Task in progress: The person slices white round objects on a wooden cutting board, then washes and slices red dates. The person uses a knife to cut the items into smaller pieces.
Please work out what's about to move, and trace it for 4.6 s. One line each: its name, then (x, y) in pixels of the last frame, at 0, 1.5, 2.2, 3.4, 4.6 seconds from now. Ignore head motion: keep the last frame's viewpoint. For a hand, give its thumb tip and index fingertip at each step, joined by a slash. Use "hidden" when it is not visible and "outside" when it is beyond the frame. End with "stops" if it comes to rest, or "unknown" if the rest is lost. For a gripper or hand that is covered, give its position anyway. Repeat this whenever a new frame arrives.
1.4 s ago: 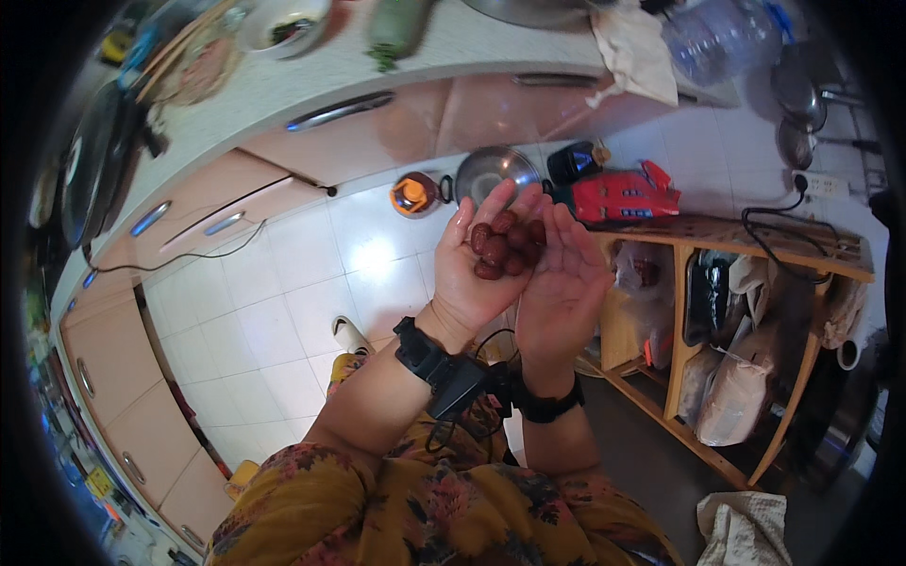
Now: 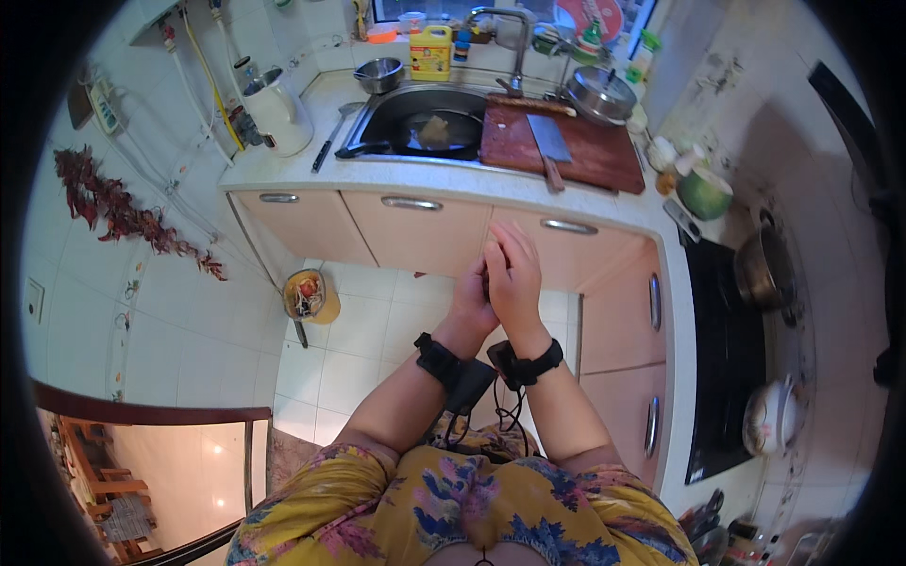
handful of red dates: (486, 280) (459, 96) hidden hidden hidden
left hand: (489, 247)/(511, 244) (449, 84)/(460, 84) (455, 82)/(466, 83) (449, 81)/(461, 82) (449, 91)/(461, 89)
right hand: (495, 245)/(495, 227) (495, 86)/(495, 93) (458, 84)/(451, 88) (456, 85)/(450, 86) (450, 88)/(450, 87)

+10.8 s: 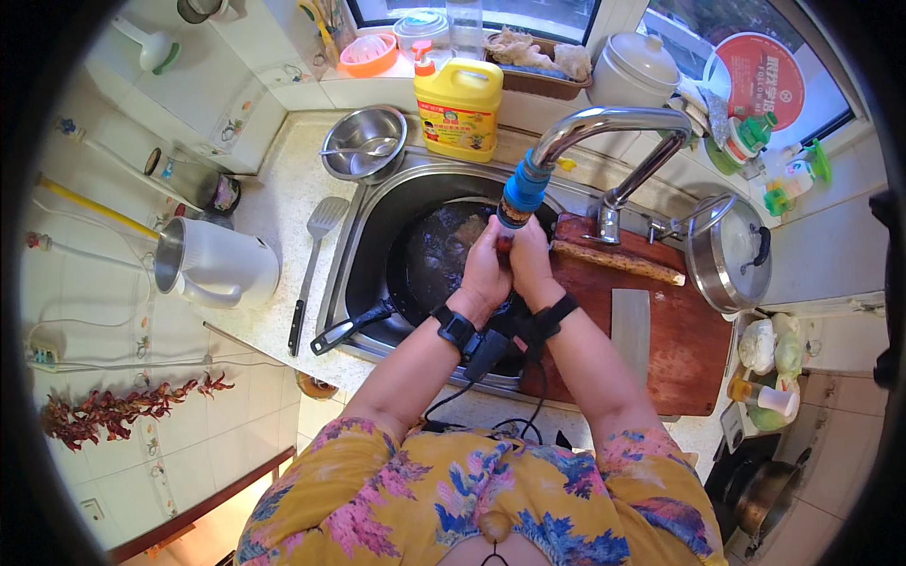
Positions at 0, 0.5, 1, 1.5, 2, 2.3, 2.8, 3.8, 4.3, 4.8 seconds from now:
handful of red dates: (504, 245) hidden hidden hidden hidden hidden (498, 251) (493, 241) (452, 265) (582, 288)
left hand: (483, 212)/(510, 207) (496, 218)/(511, 212) (482, 206)/(507, 200) (494, 215)/(515, 217) (494, 215)/(510, 211) (485, 211)/(507, 210) (480, 208)/(512, 200) (480, 211)/(500, 208) (454, 235)/(469, 239) (593, 292)/(589, 290)
right hand: (504, 217)/(497, 215) (502, 217)/(499, 211) (515, 214)/(497, 215) (495, 222)/(492, 216) (500, 220)/(497, 210) (496, 228)/(490, 216) (503, 220)/(499, 217) (562, 216)/(548, 215) (584, 295)/(595, 282) (611, 408)/(630, 396)

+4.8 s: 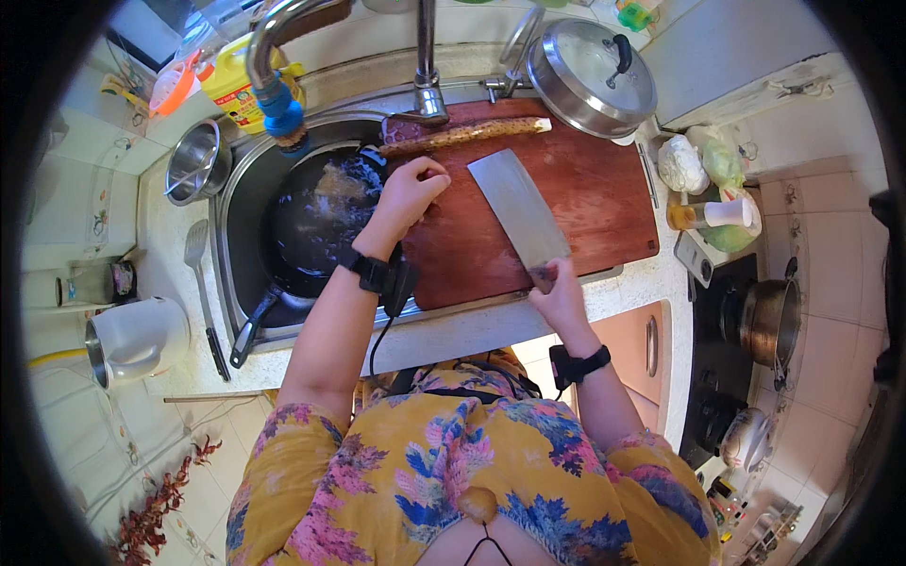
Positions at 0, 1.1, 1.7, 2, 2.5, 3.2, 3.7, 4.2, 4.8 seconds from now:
handful of red dates: (425, 177) (495, 170) stops
steel cleaver: (518, 209) (605, 192) (557, 202) (533, 220) (530, 224) (522, 220) (507, 220) (515, 206) (514, 211)
red date: hidden (471, 217) (515, 237) (516, 242) stops
left hand: (446, 177)/(445, 177) (486, 227)/(475, 210) (514, 252)/(521, 236) (513, 260)/(520, 245) (513, 260)/(524, 245) (516, 259)/(523, 244) stops
right hand: (538, 287)/(553, 267) (638, 241)/(636, 231) (607, 254)/(598, 239) (590, 263)/(575, 247) (591, 275)/(575, 251) (581, 267)/(575, 253) (576, 263)/(563, 252) (570, 250)/(566, 240) (572, 254)/(570, 247)

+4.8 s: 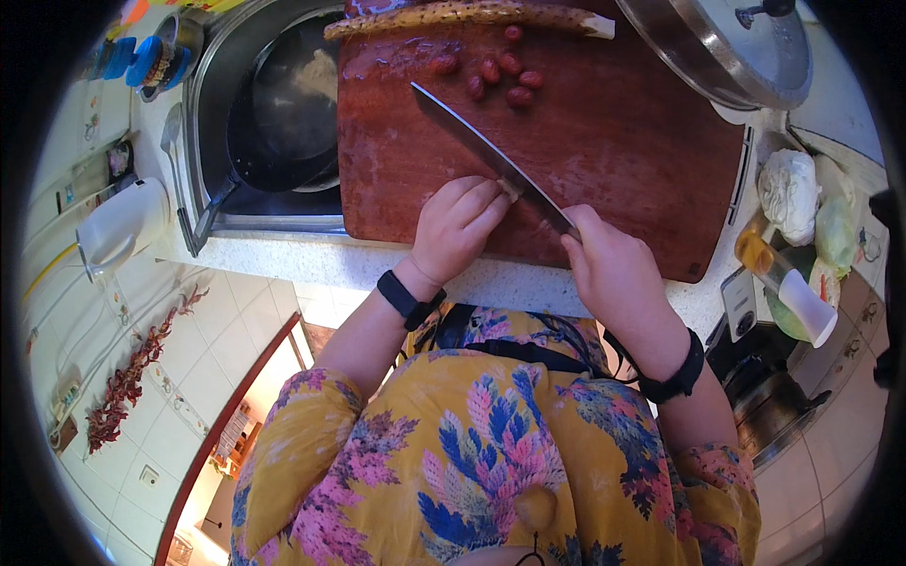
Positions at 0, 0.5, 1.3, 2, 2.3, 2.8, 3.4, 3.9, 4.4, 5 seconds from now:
steel cleaver: (487, 153) (484, 163) (491, 157) (489, 153) (478, 157) (473, 159) (480, 150) (475, 150) (460, 166) (460, 175)
red date: (507, 188) (506, 194) (506, 193) (494, 194) (492, 187) (494, 191) (497, 193) (491, 188) (484, 198) (492, 191)
left hand: (493, 217)/(509, 193) (493, 216)/(509, 196) (490, 220)/(506, 199) (481, 220)/(494, 202) (482, 212)/(494, 191) (481, 214)/(495, 194) (481, 212)/(494, 194) (477, 215)/(491, 196) (472, 222)/(486, 201) (474, 219)/(484, 204)
right hand: (569, 240)/(571, 228) (571, 246)/(573, 236) (561, 241)/(567, 226) (554, 233)/(563, 222) (552, 238)/(555, 225) (556, 247)/(549, 227) (546, 231)/(553, 211) (543, 230)/(552, 214) (538, 241)/(543, 230) (539, 255)/(540, 239)

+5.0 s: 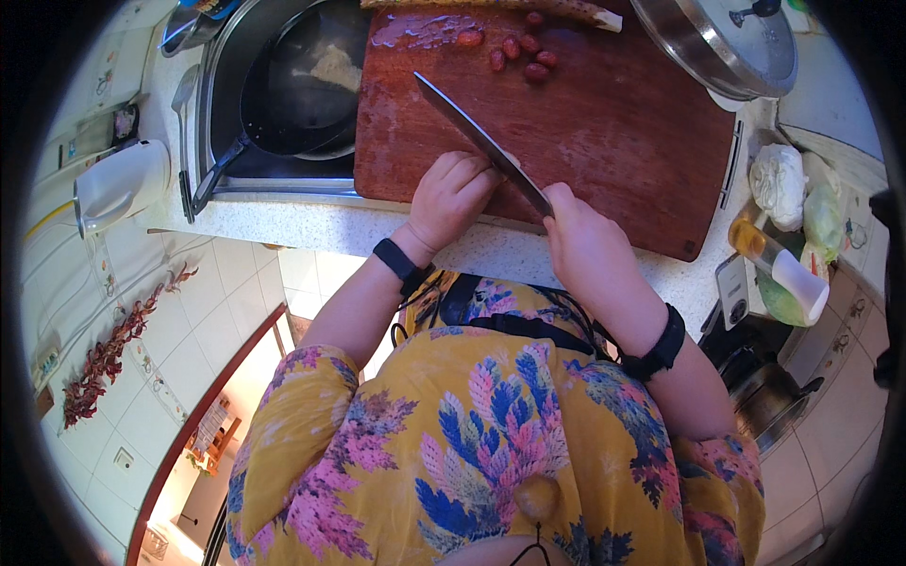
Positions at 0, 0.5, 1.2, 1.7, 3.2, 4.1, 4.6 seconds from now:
steel cleaver: (480, 140) (486, 138) (482, 138) (499, 104) (599, 125) (542, 140) (498, 162)
red date: (507, 161) (511, 156) (511, 156) (563, 146) stops
red date: (470, 38) (470, 38) (470, 38) (470, 38) (474, 40) (526, 172) (523, 172)
left hand: (486, 188)/(498, 173) (490, 186)/(498, 173) (492, 187)/(500, 173) (481, 174)/(484, 166) (471, 50)/(482, 31) (510, 187)/(529, 169) (504, 194)/(520, 182)
right hand: (551, 220)/(553, 205) (549, 218)/(554, 203) (554, 223)/(549, 206) (557, 183)/(558, 167) (619, 212)/(621, 196) (597, 225)/(596, 206) (581, 251)/(579, 225)

